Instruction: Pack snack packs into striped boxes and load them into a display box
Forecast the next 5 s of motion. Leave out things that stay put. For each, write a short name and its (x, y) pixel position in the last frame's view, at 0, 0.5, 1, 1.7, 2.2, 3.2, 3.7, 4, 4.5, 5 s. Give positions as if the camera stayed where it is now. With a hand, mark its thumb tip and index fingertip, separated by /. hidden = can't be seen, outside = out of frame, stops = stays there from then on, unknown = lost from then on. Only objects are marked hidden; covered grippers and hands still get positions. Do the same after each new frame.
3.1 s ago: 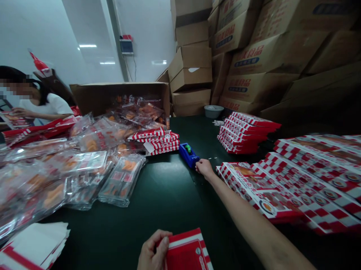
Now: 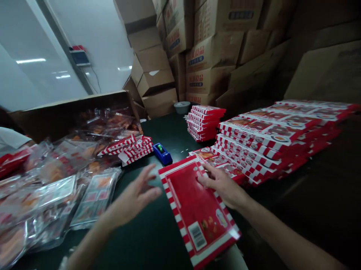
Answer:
red striped snack box: (197, 208) (223, 159) (215, 161) (208, 162) (204, 162) stops
red striped snack box: (120, 145) (120, 145) (120, 145) (118, 147) (118, 148) (152, 210) (165, 232) (160, 229) (153, 242) (154, 243)
clear snack pack: (96, 197) (96, 197) (96, 197) (97, 198) (99, 192) (97, 243) outside outside outside outside
left hand: (164, 189)/(164, 165) (192, 171)/(197, 162) (191, 171)/(198, 163) (89, 184)/(85, 182) (96, 190)/(93, 188) (91, 231)/(83, 219) (92, 250)/(95, 231) (85, 258)/(93, 234) (112, 260)/(125, 245) (123, 257)/(134, 250)
right hand: (195, 179)/(191, 169) (238, 161)/(241, 140) unknown

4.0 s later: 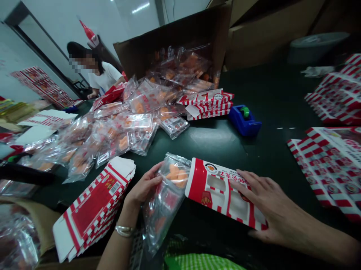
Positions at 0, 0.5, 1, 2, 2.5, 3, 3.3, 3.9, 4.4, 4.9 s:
red striped snack box: (226, 194) (217, 198) (224, 202) (223, 193) (271, 186) (256, 244) (265, 257) (283, 266) (290, 269) outside
clear snack pack: (165, 201) (163, 207) (173, 207) (227, 199) hidden hidden hidden hidden hidden hidden
left hand: (165, 175)/(165, 162) (183, 189)/(191, 185) (193, 194)/(198, 193) (199, 182)/(192, 174) (226, 160)/(224, 140) (212, 193)/(210, 179) (217, 200)/(217, 203) (234, 203)/(228, 206) (239, 197)/(239, 209) (235, 215)/(241, 210)
right hand: (250, 222)/(229, 181) (243, 216)/(214, 184) (243, 217)/(220, 184) (239, 217)/(222, 178) (267, 189)/(257, 164) (257, 206)/(250, 182) (265, 205)/(268, 213) (273, 212)/(285, 222) (290, 217)/(271, 211) (291, 236)/(274, 222)

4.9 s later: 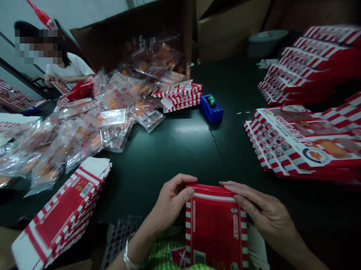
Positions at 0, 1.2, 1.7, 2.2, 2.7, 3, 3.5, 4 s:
red striped snack box: (216, 229) (199, 188) (207, 210) (187, 172) (189, 182) (182, 206) (257, 125) hidden
left hand: (193, 191)/(200, 186) (180, 171)/(185, 173) (181, 172)/(183, 173) (188, 196)/(201, 195) (181, 205)/(182, 196) (160, 175)/(157, 169) (253, 117)/(254, 100) (178, 95)/(177, 90)
right hand: (234, 198)/(223, 190) (219, 111)/(218, 112) (213, 118)/(214, 120) (211, 193)/(215, 207) (198, 182)/(219, 183) (216, 196)/(213, 169) (283, 163)/(286, 146) unknown

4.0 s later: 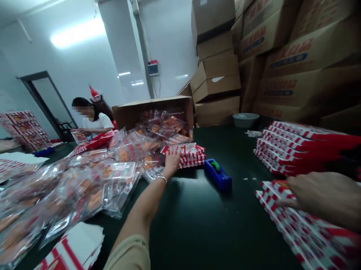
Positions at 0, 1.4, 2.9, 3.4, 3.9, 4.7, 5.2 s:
red striped snack box: (179, 150) outside hidden outside outside outside outside
clear snack pack: (152, 172) (156, 231) outside outside outside hidden hidden
left hand: (187, 158)/(186, 153) (160, 222)/(149, 198) outside outside outside outside/(191, 251) outside

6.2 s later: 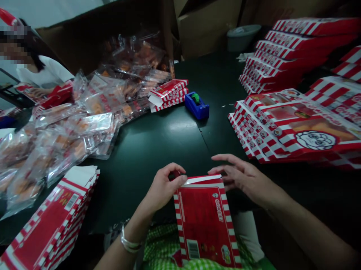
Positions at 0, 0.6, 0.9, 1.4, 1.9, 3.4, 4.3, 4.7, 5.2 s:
red striped snack box: (206, 223) (204, 215) (201, 216) (201, 201) (204, 218) (215, 223) (193, 197) (187, 180) (186, 180)
left hand: (186, 176)/(184, 177) (190, 171)/(191, 177) (187, 167)/(187, 177) (183, 166)/(185, 168) (187, 174)/(189, 176) (198, 181)/(203, 181) (175, 176)/(180, 178) (173, 169)/(177, 171) (170, 167)/(175, 169)
right hand: (220, 169)/(213, 169) (220, 169)/(214, 172) (221, 178)/(221, 177) (220, 180)/(219, 168) (220, 175)/(224, 178) (238, 193)/(229, 187) (204, 155)/(197, 156) (199, 102)/(201, 101) (203, 101)/(202, 103)

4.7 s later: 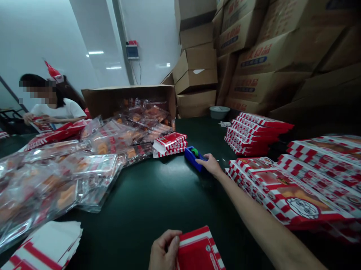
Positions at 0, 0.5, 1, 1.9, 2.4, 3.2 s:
red striped snack box: (197, 252) (196, 253) (196, 246) (205, 241) (204, 261) (273, 190)
left hand: (181, 233)/(182, 237) (177, 230)/(180, 233) (176, 229)/(181, 234) outside outside (268, 229)/(286, 228)
right hand: (199, 156)/(200, 155) (203, 156)/(202, 157) (200, 165)/(199, 166) (225, 259)/outside (221, 245)/(230, 242) (331, 237)/(301, 213)

